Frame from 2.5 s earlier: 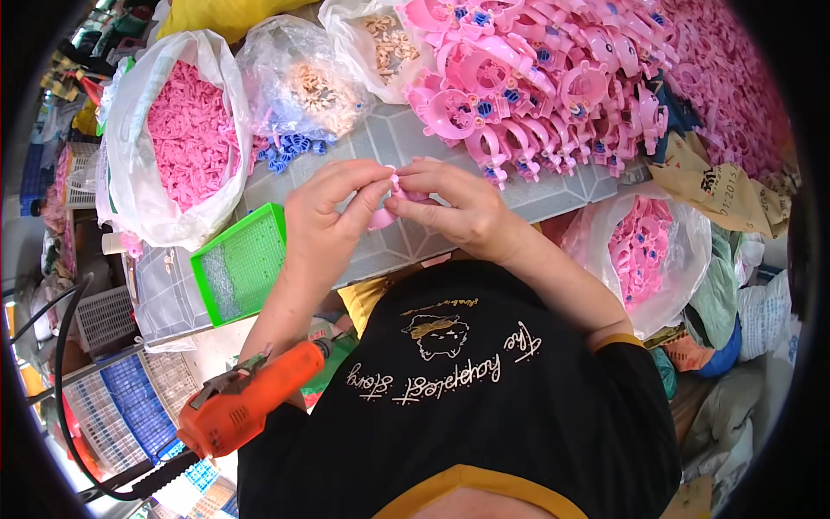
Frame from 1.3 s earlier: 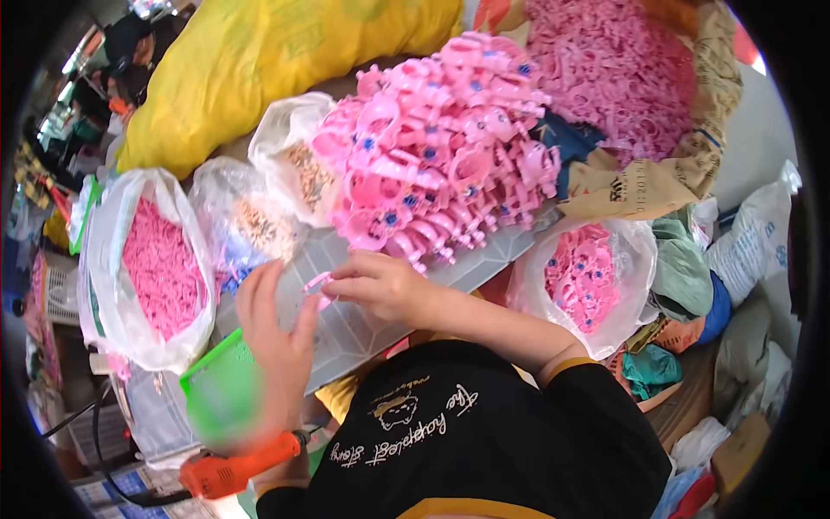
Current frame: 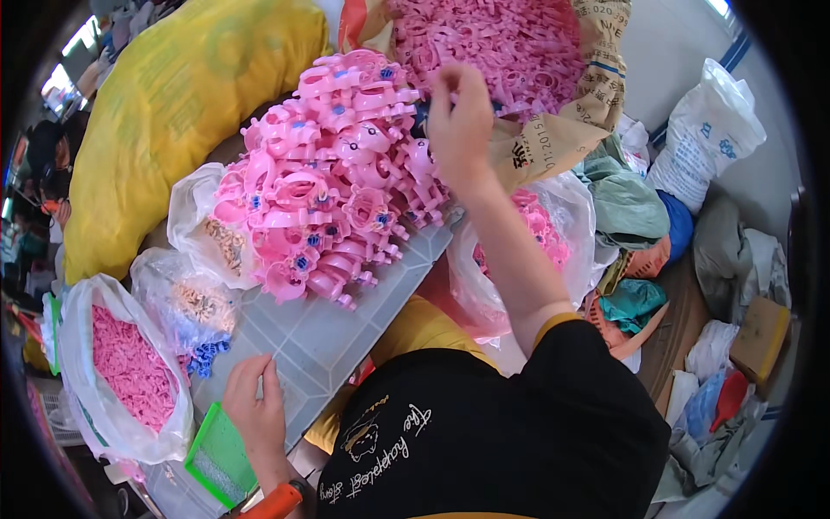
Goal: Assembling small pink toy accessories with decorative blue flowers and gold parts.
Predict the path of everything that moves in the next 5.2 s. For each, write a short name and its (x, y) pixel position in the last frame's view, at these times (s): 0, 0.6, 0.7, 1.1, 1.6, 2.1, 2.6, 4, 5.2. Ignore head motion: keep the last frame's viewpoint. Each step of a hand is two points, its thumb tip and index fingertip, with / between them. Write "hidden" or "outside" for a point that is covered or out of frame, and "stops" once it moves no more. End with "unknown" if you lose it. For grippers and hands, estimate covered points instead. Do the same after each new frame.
pink ring-shaped toy shell: hidden hidden hidden (494, 59) (283, 357) (243, 329) (248, 324) stops
small blue plastic insert: hidden hidden hidden hidden hidden (251, 364) (308, 385) hidden (260, 331)
left hand: (269, 366)/(266, 360) (276, 365)/(273, 359) (272, 361)/(268, 355) (184, 371)/(185, 362) (205, 370)/(205, 365) (239, 361)/(239, 351) (275, 378)/(269, 366) (248, 339)/(224, 324) (204, 310)/(203, 298)
right hand: (434, 83)/(441, 70) (469, 87)/(470, 87) (476, 75)/(477, 73) (494, 65)/(490, 41) (292, 340)/(261, 331) (252, 333)/(237, 319) (259, 334)/(247, 316) (257, 342)/(239, 318) (262, 321)/(247, 311)

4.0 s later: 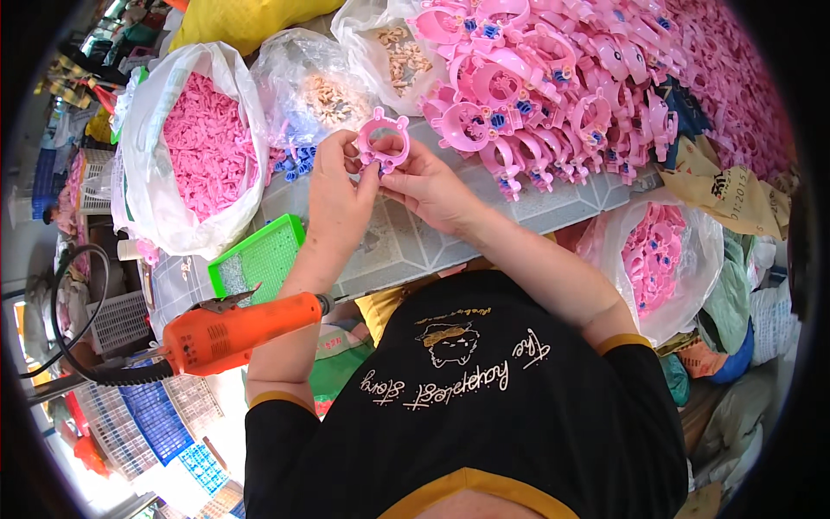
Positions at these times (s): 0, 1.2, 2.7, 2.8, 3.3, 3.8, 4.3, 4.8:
pink ring-shaped toy shell: (384, 143) (383, 145) (376, 140) (375, 139) (369, 171) (365, 175) (383, 179) (367, 152)
small blue plastic insert: hidden (389, 165) (381, 161) (380, 159) (377, 180) (374, 183) (386, 182) (377, 162)
tiny beige peg: hidden (334, 108) (372, 154) (371, 154) hidden hidden hidden hidden
tiny beige peg with spring: hidden hidden hidden hidden hidden hidden (392, 122) (356, 147)
left hand: (374, 167)/(354, 137) (332, 115)/(337, 103) (364, 162)/(363, 152) (364, 162)/(365, 154) (369, 108)/(371, 104) (395, 78)/(397, 74) (376, 125)/(378, 111) (341, 154)/(342, 143)
right hand: (384, 174)/(375, 139) (401, 156)/(385, 139) (391, 163)/(384, 139) (390, 162)/(383, 138) (381, 166)/(371, 161) (378, 169)/(370, 164) (394, 170)/(381, 166) (392, 146)/(368, 144)

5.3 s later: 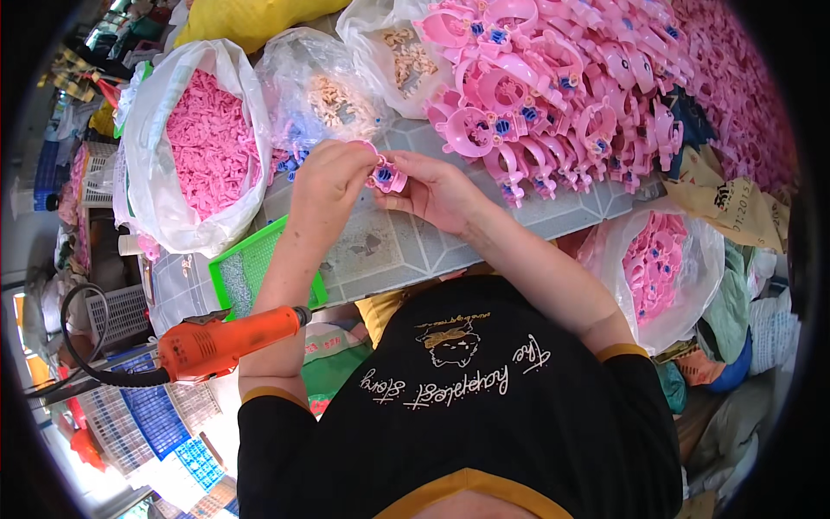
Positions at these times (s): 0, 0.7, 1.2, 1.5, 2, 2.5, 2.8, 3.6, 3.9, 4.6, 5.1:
pink ring-shaped toy shell: (383, 170) (386, 176) (390, 177) (385, 178) (376, 175) (399, 165) (411, 174) (408, 222) (405, 236) (399, 245) (389, 216)
small blue plastic insert: (384, 174) (386, 177) (387, 177) (383, 178) (396, 184) (410, 190) hidden hidden hidden hidden hidden
small pink plastic lever: hidden hidden hidden hidden hidden hidden hidden (367, 170) (404, 189) (404, 203) (394, 196)
left hand: (368, 168)/(371, 157) (368, 174)/(370, 164) (377, 175)/(376, 165) (368, 177)/(372, 163) (225, 164)/(227, 154) (234, 163)/(233, 164) (237, 171)/(238, 169) (360, 180)/(355, 161) (387, 197)/(394, 176) (388, 208)/(389, 201) (236, 159)/(238, 156)
right hand: (399, 154)/(374, 156) (400, 157)/(379, 166) (400, 157)/(380, 167) (394, 158)/(377, 166) (383, 186)/(378, 181) (413, 163)/(396, 170) (410, 191)/(405, 176) (432, 213)/(425, 203) (431, 235)/(420, 220) (424, 239)/(411, 225) (406, 228)/(395, 201)

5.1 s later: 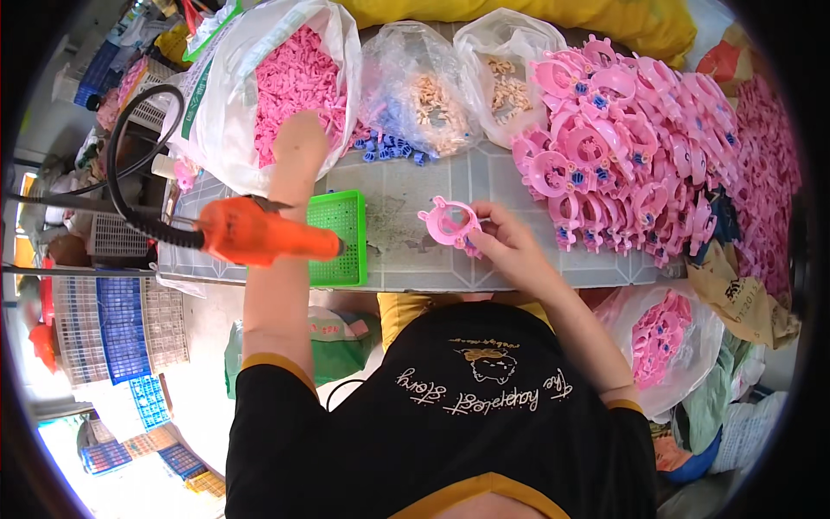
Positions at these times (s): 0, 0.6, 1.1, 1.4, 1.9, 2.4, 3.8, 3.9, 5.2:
pink ring-shaped toy shell: (451, 224) (450, 220) (462, 230) (468, 227) (459, 219) (652, 92) hidden hidden hidden
small pink plastic lever: hidden (418, 148) (471, 210) (469, 202) hidden hidden hidden hidden hidden
left hand: (313, 123)/(314, 121) (410, 151)/(416, 140) (457, 211)/(467, 201) (460, 217)/(469, 205) (463, 215)/(467, 198) (441, 190)/(443, 184) (431, 177)/(431, 168) (412, 164)/(411, 156) (440, 196)/(449, 188)
right hand: (465, 240)/(460, 213) (473, 229)/(465, 208) (478, 237)/(466, 222) (477, 236)/(464, 223) (471, 239)/(466, 225) (659, 118)/(672, 104) (738, 185)/(741, 189) (726, 178)/(727, 183) (466, 201)/(467, 172)

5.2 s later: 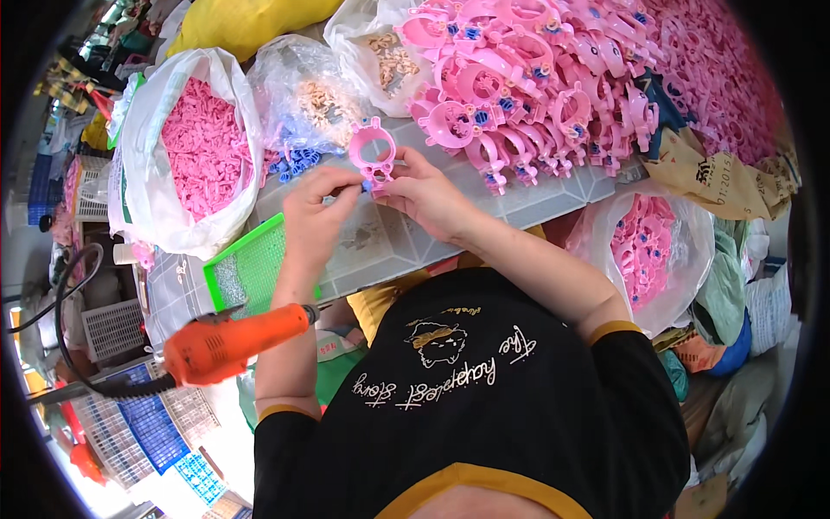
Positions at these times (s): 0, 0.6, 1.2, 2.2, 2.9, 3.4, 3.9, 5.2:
small blue plastic insert: (367, 186) (369, 178) (375, 171) (371, 168) (372, 167) (373, 170) (371, 172) (375, 166)
left hand: (353, 190)/(358, 178) (358, 170)/(331, 144) (310, 112)/(318, 103) (355, 170)/(351, 158) (359, 167)/(357, 158) (357, 121)/(356, 108) (376, 78)/(378, 67) (349, 144)/(351, 134)
right hand: (381, 184)/(376, 155) (375, 185)/(364, 158) (384, 161)/(370, 154) (381, 163)/(369, 154) (380, 165)/(369, 154) (381, 160)/(366, 161) (375, 162)/(363, 159) (389, 150)/(366, 154)

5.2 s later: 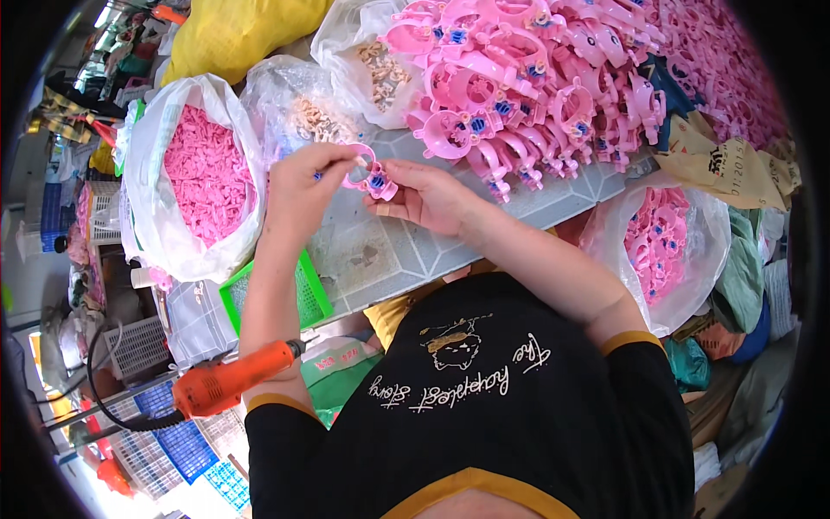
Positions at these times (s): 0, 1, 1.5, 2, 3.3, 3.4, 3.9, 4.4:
pink ring-shaped toy shell: (367, 171) (376, 187) (369, 183) (371, 190) (404, 242) (403, 250) stops
tiny beige peg with spring: (361, 161) (378, 180) hidden hidden hidden hidden hidden hidden
left hand: (347, 164)/(349, 154) (365, 189)/(368, 178) (364, 187)/(363, 177) (256, 171)/(252, 163) (358, 206)/(376, 194) (368, 209)/(380, 196) (383, 231)/(389, 215) (381, 221)/(389, 211)
right hand: (390, 165)/(368, 170) (391, 169)/(370, 178) (383, 172)/(363, 173) (380, 202)/(369, 190) (425, 230)/(412, 223) (429, 239)/(416, 231) (424, 251)/(412, 240) (423, 253)/(409, 240)

